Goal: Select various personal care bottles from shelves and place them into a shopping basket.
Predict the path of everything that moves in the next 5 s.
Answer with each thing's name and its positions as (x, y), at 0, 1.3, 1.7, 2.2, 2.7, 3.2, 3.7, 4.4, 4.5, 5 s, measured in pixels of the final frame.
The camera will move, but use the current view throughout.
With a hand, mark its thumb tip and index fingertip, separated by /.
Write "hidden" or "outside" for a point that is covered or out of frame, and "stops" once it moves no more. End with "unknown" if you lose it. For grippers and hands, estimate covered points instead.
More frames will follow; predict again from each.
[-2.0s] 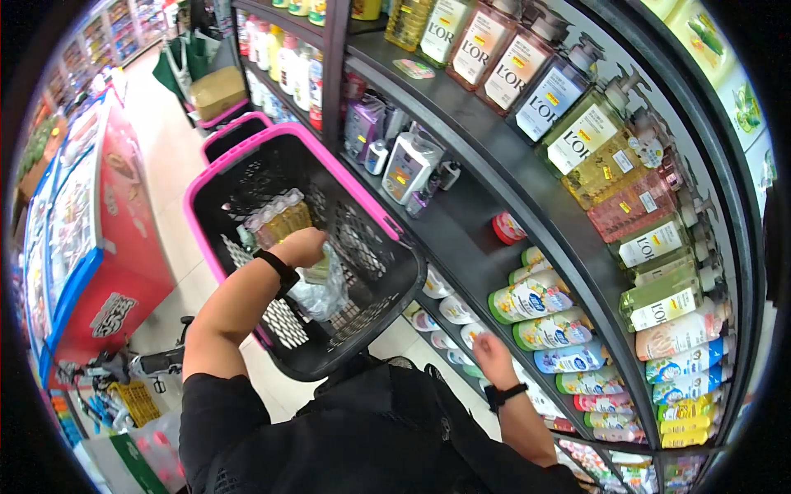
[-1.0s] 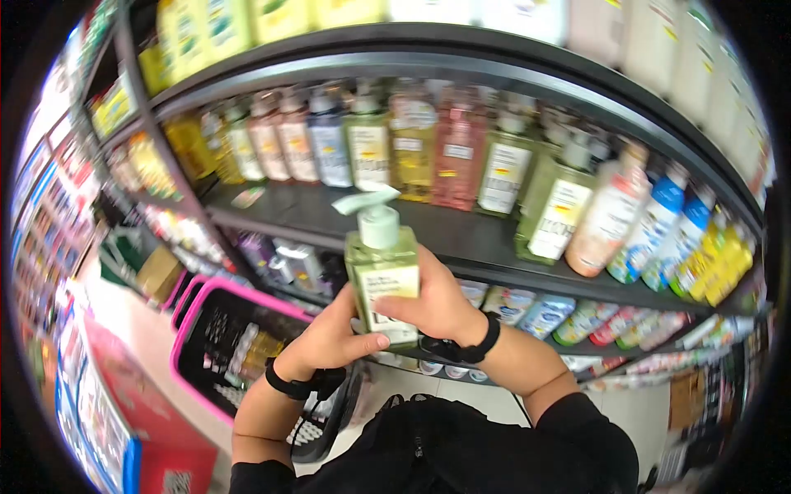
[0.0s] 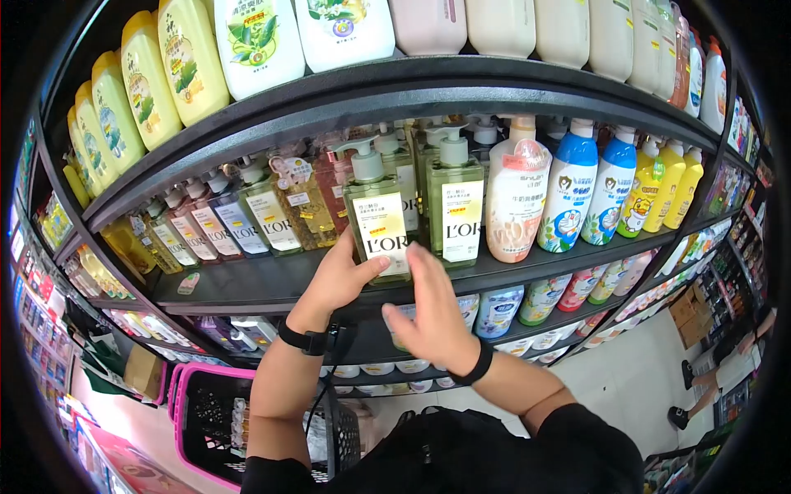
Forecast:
green L'OR pump bottle: (378, 222) (398, 222) stops
green L'OR pump bottle: (225, 452) (225, 452) (225, 450) (239, 448) (255, 446) (275, 442) (243, 451) (267, 358) (265, 330) (285, 258)
left hand: (388, 258)/(375, 221) (255, 379)/(249, 375) (241, 441)/(239, 448) (238, 444)/(231, 451) (251, 441)/(248, 451) (268, 449)/(264, 439) (235, 445)/(229, 429) (313, 403)/(325, 362) (311, 372)/(310, 332) (316, 300)/(305, 265)
right hand: (392, 307)/(413, 251) (396, 309)/(395, 298) (401, 303)/(400, 293) (404, 300)/(404, 291) (404, 302)/(401, 294) (379, 339)/(379, 334) (284, 470)/(255, 423) (294, 368)/(275, 317) (299, 355)/(289, 291) (306, 287)/(318, 225)

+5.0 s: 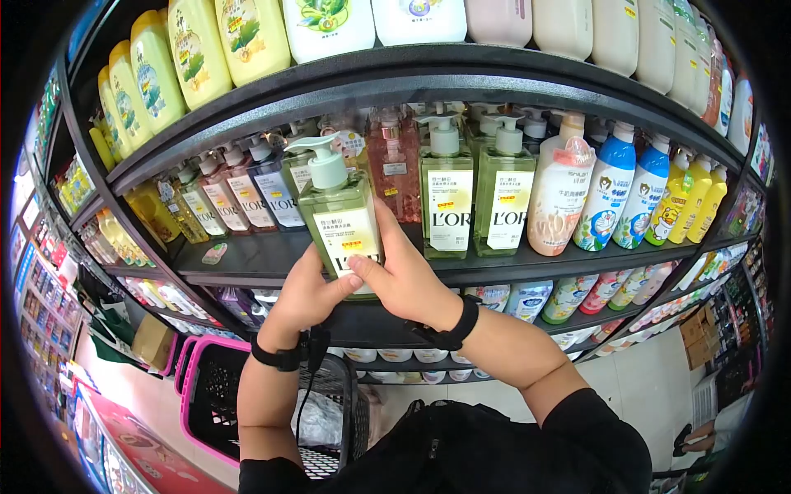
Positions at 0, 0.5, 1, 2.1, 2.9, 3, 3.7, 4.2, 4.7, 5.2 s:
green L'OR pump bottle: (342, 226) (356, 206) (380, 204) (392, 209) stops
pink clear bottle with tag: hidden hidden hidden hidden (244, 417) (246, 417) (263, 415) (282, 412) (271, 405) (292, 395)
left hand: (362, 275)/(351, 239) (367, 244)/(360, 217) (387, 240)/(377, 212) (343, 268)/(323, 241) (247, 413)/(237, 412) (249, 413)/(240, 409) (254, 420)/(253, 422) (269, 410)/(257, 414) (233, 409)/(217, 383) (255, 392)/(238, 356)
right hand: (355, 260)/(371, 198) (365, 250)/(385, 198) (394, 292)/(393, 265) (390, 294)/(390, 280) (398, 284)/(394, 277) (399, 284)/(396, 277) (397, 284)/(393, 277) (311, 401)/(294, 372) (282, 427)/(255, 390) (303, 421)/(269, 373)

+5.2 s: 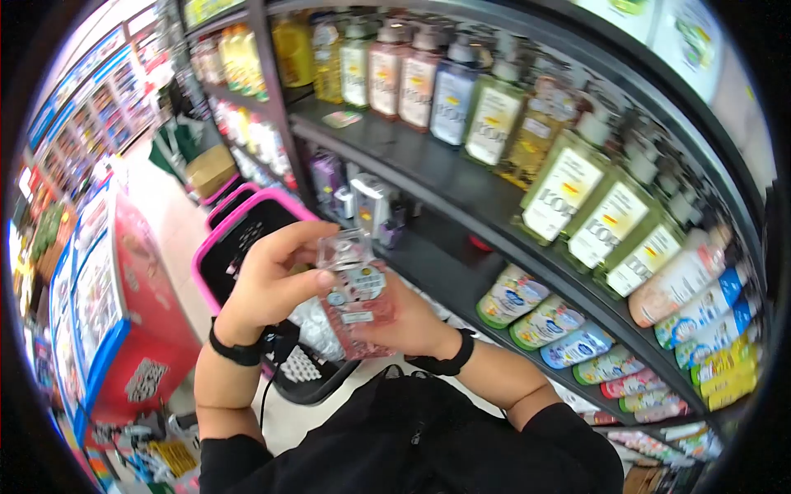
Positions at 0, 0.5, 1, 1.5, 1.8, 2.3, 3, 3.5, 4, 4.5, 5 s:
pink clear bottle with tag: (358, 300) (436, 230) (469, 137) (490, 139) (502, 143) (510, 146) stops
yellow clear bottle with tag: (275, 278) (275, 278) (275, 278) (275, 278) (275, 278) (275, 278) (275, 278) (273, 277) (270, 278) (283, 280) (326, 289)
left hand: (331, 279)/(334, 229) (424, 266)/(424, 184) (457, 188)/(464, 154) (477, 175)/(486, 154) (488, 178)/(489, 145) (492, 176)/(492, 136) (402, 198)/(382, 165) (264, 280)/(257, 274) (271, 275)/(266, 269) (295, 281)/(289, 281) (311, 270)/(294, 253)
right hand: (353, 334)/(348, 264) (418, 267)/(439, 216) (458, 157)/(483, 127) (471, 248)/(497, 203) (469, 256)/(476, 230) (467, 251)/(471, 232) (462, 246)/(468, 230) (469, 244)/(470, 231) (470, 245)/(474, 231) (454, 249)/(462, 232) (320, 314)/(336, 262)

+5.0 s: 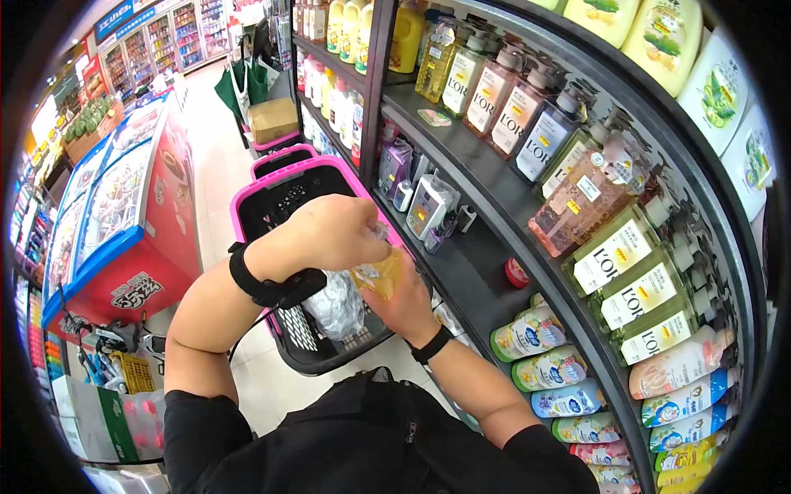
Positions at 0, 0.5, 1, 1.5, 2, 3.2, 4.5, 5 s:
yellow clear bottle with tag: (377, 269) (439, 272) (501, 143) (523, 137) (529, 146) (532, 153) stops
yellow clear bottle with tag: hidden hidden hidden hidden hidden (314, 236) (337, 249) (385, 258)
left hand: (381, 246)/(364, 225) (408, 300)/(424, 230) (471, 190)/(481, 156) (502, 165)/(513, 146) (510, 172)/(522, 154) (307, 237)/(301, 237) (338, 235)/(329, 228) (374, 223)/(372, 166)
right hand: (361, 291)/(394, 248) (415, 297)/(437, 249) (478, 222)/(528, 179) (495, 242)/(510, 218) (495, 247)/(503, 226) (493, 244)/(499, 233) (397, 270)/(417, 231) (377, 277)/(397, 240)

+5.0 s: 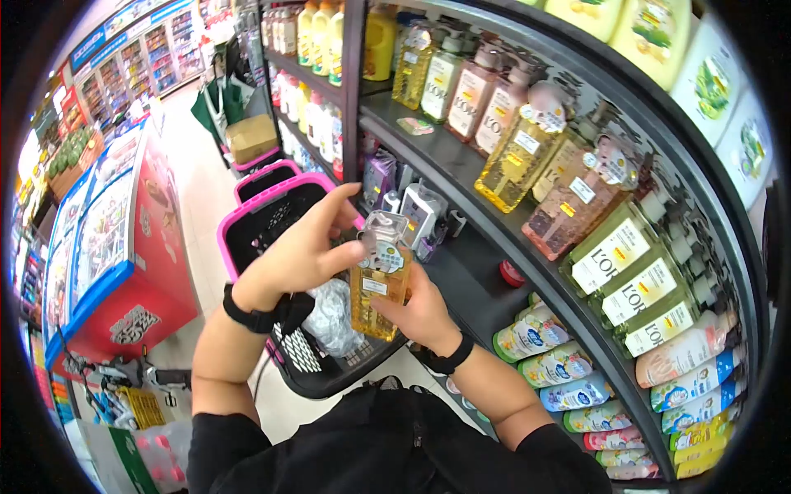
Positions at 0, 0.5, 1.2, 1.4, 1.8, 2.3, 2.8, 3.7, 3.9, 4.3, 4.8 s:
yellow clear bottle with tag: (379, 282) (425, 176) (463, 113) (470, 119) (478, 123) (473, 119) (474, 116) (478, 123) stops
yellow clear bottle with tag: hidden hidden hidden hidden hidden hidden hidden (318, 244) (321, 247) (320, 250) (352, 279)
left hand: (365, 251)/(356, 190) (409, 222)/(421, 180) (451, 129)/(462, 115) (458, 133)/(468, 114) (462, 136)/(468, 118) (464, 133)/(470, 120) (464, 132)/(470, 112) (316, 247)/(305, 234) (323, 249)/(322, 231) (326, 248)/(323, 245) (341, 261)/(331, 250)
right hand: (374, 301)/(389, 260) (423, 231)/(456, 177) (430, 211)/(448, 165) (432, 215)/(441, 171) (435, 218)/(437, 184) (446, 210)/(453, 186) (447, 212)/(453, 189) (441, 220)/(443, 200) (441, 220)/(444, 201) (438, 220)/(442, 197) (347, 307)/(373, 259)

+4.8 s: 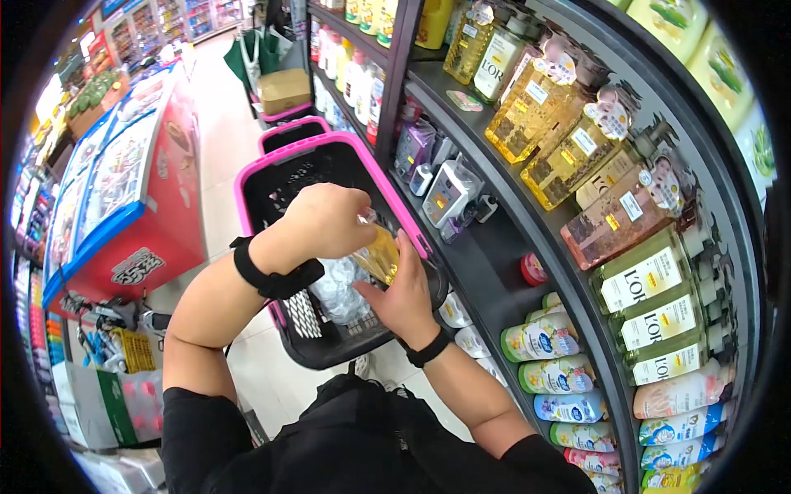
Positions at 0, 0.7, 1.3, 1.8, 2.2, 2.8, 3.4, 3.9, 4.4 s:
yellow clear bottle with tag: (378, 252) (222, 328) (164, 246) (246, 144) (359, 83) (481, 59) (486, 64) (490, 64) (480, 59)
left hand: (369, 231)/(358, 216) (211, 317)/(207, 298) (161, 272)/(185, 234) (237, 193)/(262, 173) (337, 114)/(370, 96) (464, 69)/(485, 67) (471, 70)/(492, 67) (461, 78)/(476, 65) (283, 164)/(298, 158)
right hand: (365, 280)/(402, 233) (257, 344)/(273, 297) (175, 276)/(194, 234) (235, 169)/(268, 143) (291, 213)/(327, 208) (263, 256)/(273, 259) (263, 257)/(270, 261) (255, 255)/(260, 260) (259, 255)/(264, 258)

